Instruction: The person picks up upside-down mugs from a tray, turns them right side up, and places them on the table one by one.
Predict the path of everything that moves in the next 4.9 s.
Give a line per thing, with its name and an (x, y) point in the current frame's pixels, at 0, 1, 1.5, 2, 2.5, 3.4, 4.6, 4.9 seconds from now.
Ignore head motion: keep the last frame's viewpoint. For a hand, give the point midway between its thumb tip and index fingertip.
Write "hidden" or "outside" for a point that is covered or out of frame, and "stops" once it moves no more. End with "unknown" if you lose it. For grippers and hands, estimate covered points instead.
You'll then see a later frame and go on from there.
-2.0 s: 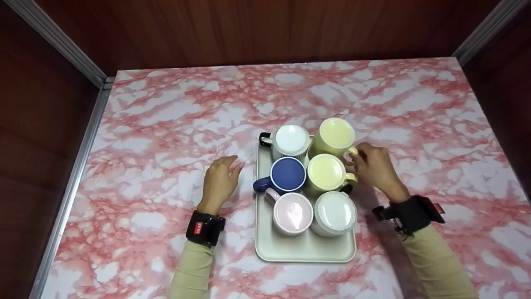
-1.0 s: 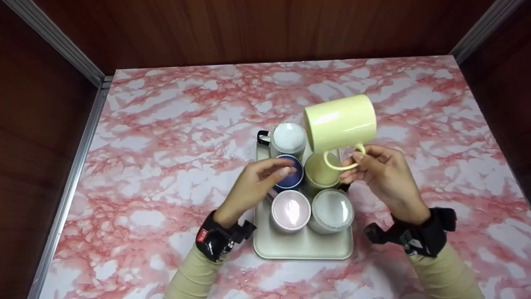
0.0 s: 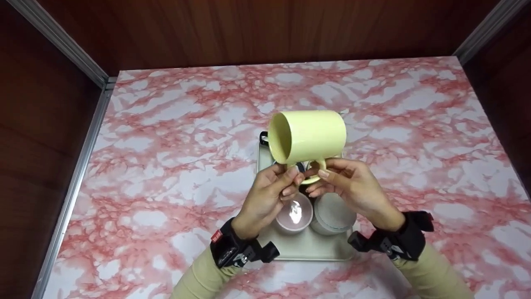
yellow mug: (308, 137) (225, 121) (231, 125) stops
white ribbed mug with black handle: (289, 140) (289, 140) (289, 140) (289, 140) (289, 140) (289, 140) (290, 136) (288, 125)
left hand: (300, 168) (235, 141) (237, 140) (237, 139) (236, 133) (271, 135) (270, 144) (269, 133)
right hand: (320, 167) (381, 149) (382, 150) (384, 149) (380, 150) (379, 152) (382, 152) (377, 153)

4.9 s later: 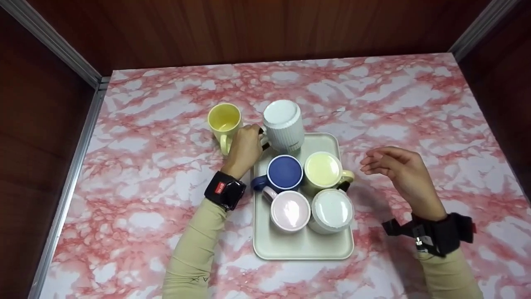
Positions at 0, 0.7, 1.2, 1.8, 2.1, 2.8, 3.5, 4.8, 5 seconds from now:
white ribbed mug with black handle: (284, 125) (295, 123) (310, 129) (317, 130) (316, 129) (297, 95) (266, 97) (255, 108) (253, 109)
left hand: (265, 133) (280, 143) (295, 154) (304, 160) (304, 160) (266, 155) (265, 176) stops
right hand: (374, 151) (322, 166) (313, 168) (319, 171) (318, 170) (305, 135) (275, 116) (261, 114) (261, 118)

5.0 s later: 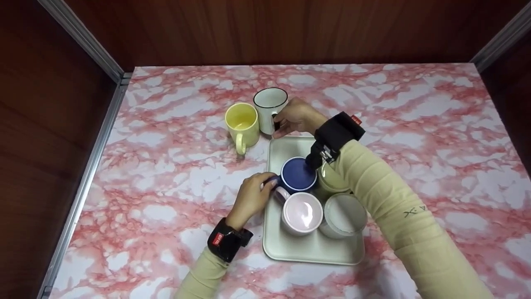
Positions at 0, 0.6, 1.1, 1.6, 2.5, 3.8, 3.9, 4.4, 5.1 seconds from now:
yellow mug: (331, 178) (331, 178) (331, 178) (331, 178) (331, 178) (338, 175) (338, 176) (337, 176) (339, 170)
left hand: (281, 176) (281, 176) (281, 175) (281, 175) (280, 179) (269, 184) (269, 184) (268, 184) (264, 182)
right hand: (278, 119) (280, 123) (280, 128) (280, 131) (339, 131) (364, 180) (364, 180) (364, 179) (368, 175)

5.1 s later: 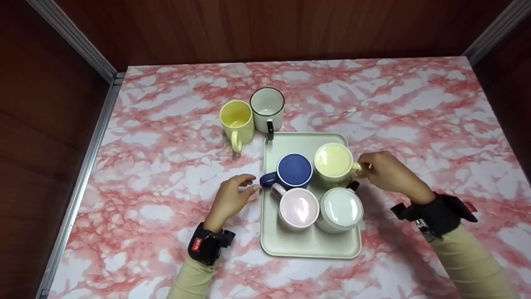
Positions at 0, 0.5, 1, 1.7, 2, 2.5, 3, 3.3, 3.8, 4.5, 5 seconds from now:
yellow mug: (333, 164) (344, 138) (342, 117) (335, 120) (333, 125) (330, 130) (330, 124) (332, 119) (319, 99) (308, 95) (305, 98)
left hand: (261, 179) (256, 171) (301, 169) (325, 151) (325, 152) (322, 157) (328, 153) (333, 146) (329, 118) (322, 104) (318, 105)
right hand: (363, 170) (370, 151) (362, 142) (351, 150) (345, 157) (340, 162) (333, 159) (332, 157) (356, 153) (361, 158) (363, 159)

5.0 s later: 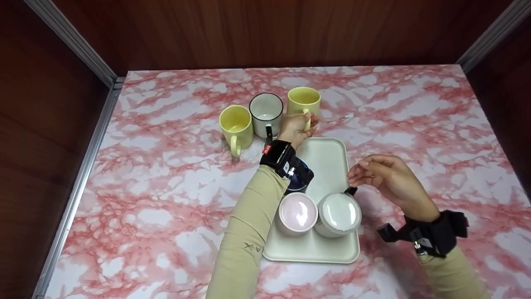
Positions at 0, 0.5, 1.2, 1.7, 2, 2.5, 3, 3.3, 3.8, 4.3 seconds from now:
left hand: (316, 111) (313, 114) (304, 123) (308, 118) (304, 120) (291, 137) (275, 179) stops
right hand: (361, 164) (363, 165) (364, 164) (367, 164) (368, 162) (374, 164) (373, 166) (374, 168) (372, 168) (369, 170)

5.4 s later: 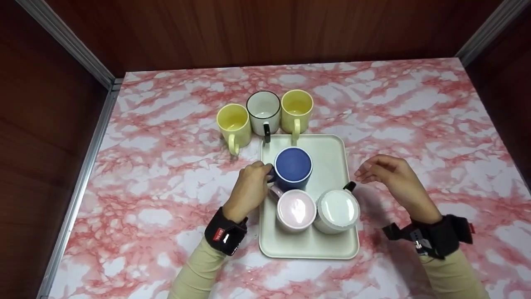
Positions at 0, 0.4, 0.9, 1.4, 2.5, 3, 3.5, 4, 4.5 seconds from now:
dark blue mug: (293, 169) (295, 160) (307, 152) (309, 153) (312, 157) (316, 152) (348, 131) (359, 114) (340, 114)
left hand: (274, 174) (273, 169) (284, 169) (295, 172) (304, 183) (303, 178) (274, 179) (275, 187) (277, 184)
right hand: (365, 165) (355, 171) (332, 184) (313, 191) (321, 188) (333, 182) (359, 159) (368, 136) (349, 130)

